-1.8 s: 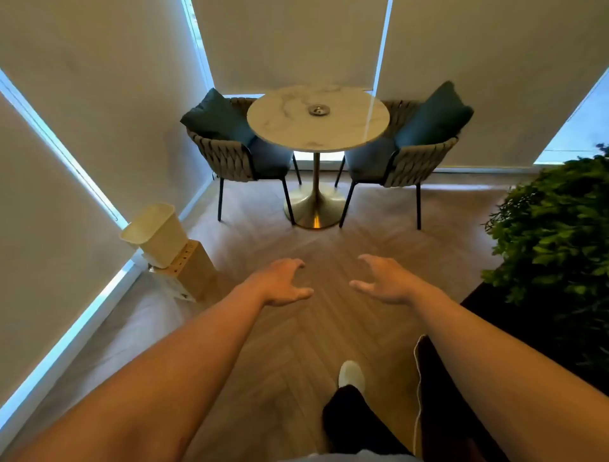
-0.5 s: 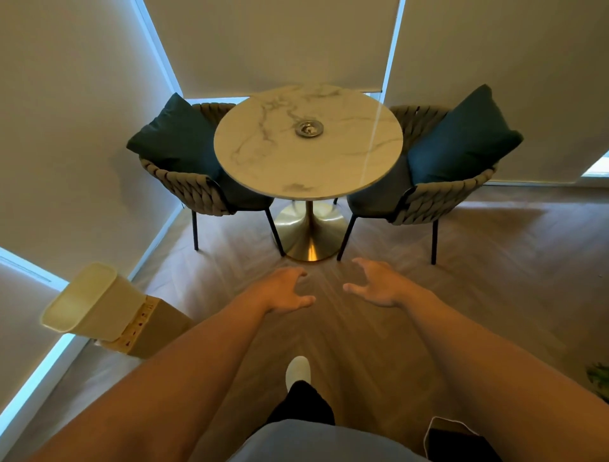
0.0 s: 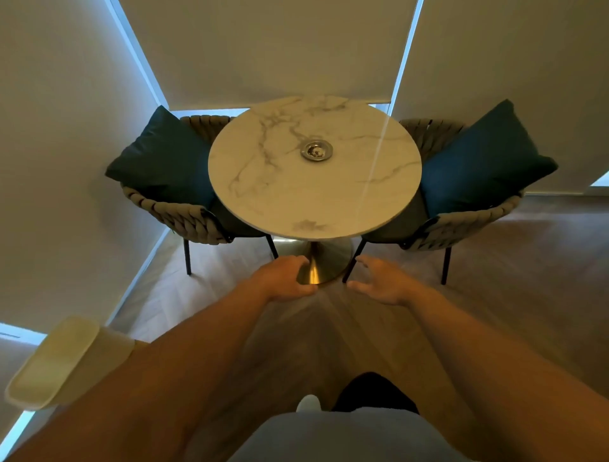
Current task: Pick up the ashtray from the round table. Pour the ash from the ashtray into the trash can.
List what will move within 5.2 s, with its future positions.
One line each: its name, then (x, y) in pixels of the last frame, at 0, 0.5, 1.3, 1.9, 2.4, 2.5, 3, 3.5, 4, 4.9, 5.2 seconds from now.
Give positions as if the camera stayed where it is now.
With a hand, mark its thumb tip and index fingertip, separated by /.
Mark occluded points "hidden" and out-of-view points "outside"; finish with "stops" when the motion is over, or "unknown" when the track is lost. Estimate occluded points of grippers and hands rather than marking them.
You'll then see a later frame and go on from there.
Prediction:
round metal ashtray: (316, 151) (316, 151) (316, 151) (316, 151) (317, 150) (317, 150) (317, 133) (310, 113) (296, 118) (311, 172) (302, 191)
left hand: (317, 287)/(308, 260) (319, 215)/(310, 201) (308, 150)/(301, 144) (312, 151)/(305, 138) (317, 158)/(306, 142) (316, 160)/(305, 142) (319, 139)/(315, 115) (308, 126)/(301, 99) (292, 130)/(289, 102) (319, 195)/(289, 158) (318, 217)/(275, 178)
right hand: (346, 283)/(357, 254) (342, 213)/(351, 196) (333, 152)/(341, 145) (324, 155)/(336, 137) (320, 159)/(330, 138) (320, 159)/(330, 139) (319, 143)/(326, 128) (314, 121)/(323, 105) (297, 127)/(312, 107) (326, 186)/(317, 151) (326, 210)/(304, 164)

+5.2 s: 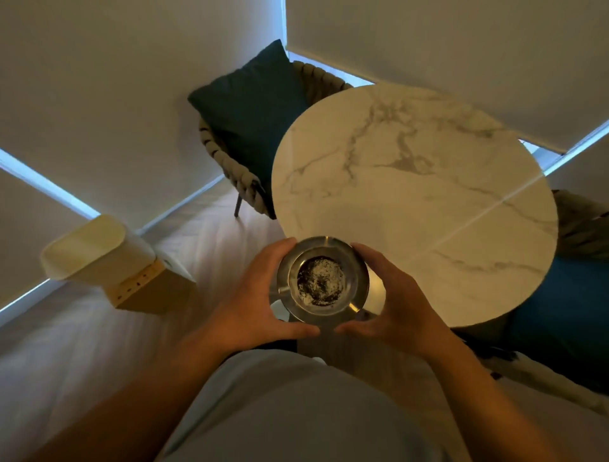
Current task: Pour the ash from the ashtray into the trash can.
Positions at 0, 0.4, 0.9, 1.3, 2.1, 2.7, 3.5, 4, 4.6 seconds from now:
round metal ashtray: (323, 281) (242, 307) (86, 365) outside outside outside (82, 236) (78, 235) (78, 248)
left hand: (319, 334)/(300, 241) (255, 355)/(218, 270) (116, 412)/(38, 339) outside outside outside (67, 272)/(42, 241) (72, 273)/(43, 242) (73, 274)/(43, 241)
right hand: (333, 333)/(345, 248) (261, 354)/(249, 257) (125, 397)/(78, 329) (7, 363)/outside outside outside (94, 228)/(95, 230) (93, 230)/(89, 229) (103, 251)/(92, 246)

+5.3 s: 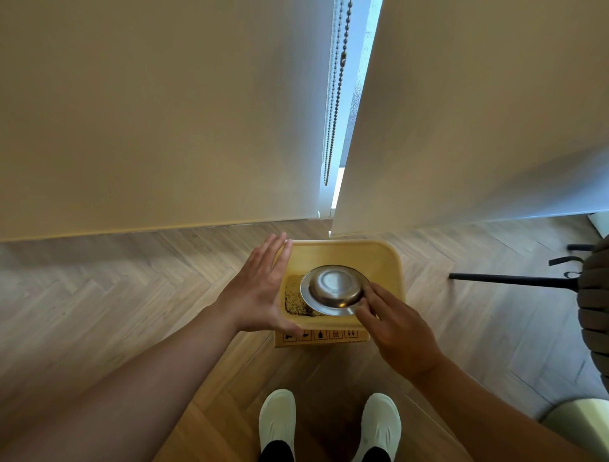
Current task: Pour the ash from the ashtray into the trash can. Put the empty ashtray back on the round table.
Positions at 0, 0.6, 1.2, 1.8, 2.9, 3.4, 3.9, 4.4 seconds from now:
round metal ashtray: (335, 290) (341, 281) (347, 284) (341, 292) outside hidden hidden hidden
left hand: (307, 332)/(290, 236) (306, 333)/(290, 235) (323, 323)/(312, 240) (332, 332)/(317, 253) unknown
right hand: (368, 304)/(365, 305) (373, 300)/(370, 298) (381, 288)/(376, 282) (378, 288)/(373, 268) outside unknown

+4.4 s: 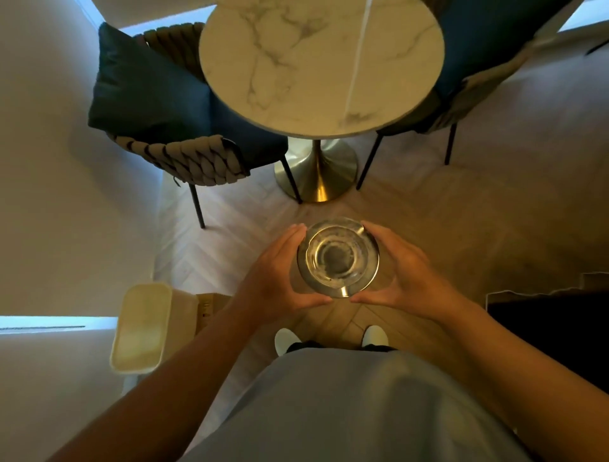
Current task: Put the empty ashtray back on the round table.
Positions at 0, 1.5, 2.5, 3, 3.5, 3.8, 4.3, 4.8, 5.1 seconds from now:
round metal ashtray: (338, 257) (379, 91) (357, 6) outside (321, 18) (319, 29) stops
left hand: (328, 298)/(303, 228) (378, 121)/(349, 80) (360, 27)/outside (325, 12)/outside (325, 34)/(308, 16) (323, 46)/(303, 27) stops
right hand: (349, 301)/(354, 222) (392, 106)/(389, 63) (372, 16)/outside (331, 10)/outside (325, 29)/(326, 11) (326, 39)/(327, 21) (329, 44)/(334, 21) stops

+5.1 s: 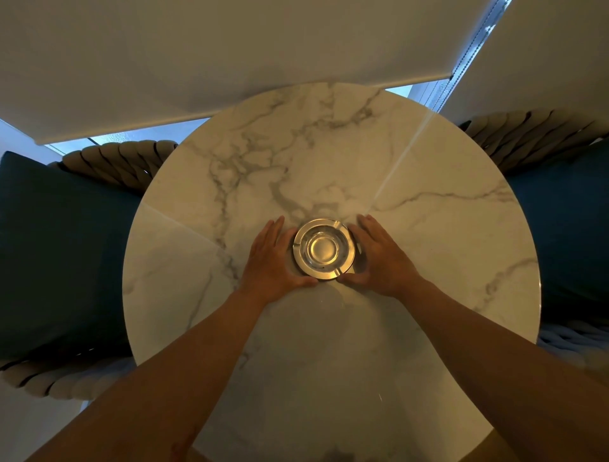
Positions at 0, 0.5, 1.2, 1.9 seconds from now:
round metal ashtray: (324, 249) (323, 248) (327, 258) (325, 263)
left hand: (317, 281)/(294, 228) (316, 280)/(294, 227) (319, 290)/(298, 239) (316, 298)/(292, 246)
right hand: (336, 278)/(352, 225) (335, 277)/(351, 226) (342, 288)/(352, 235) (343, 293)/(351, 241)

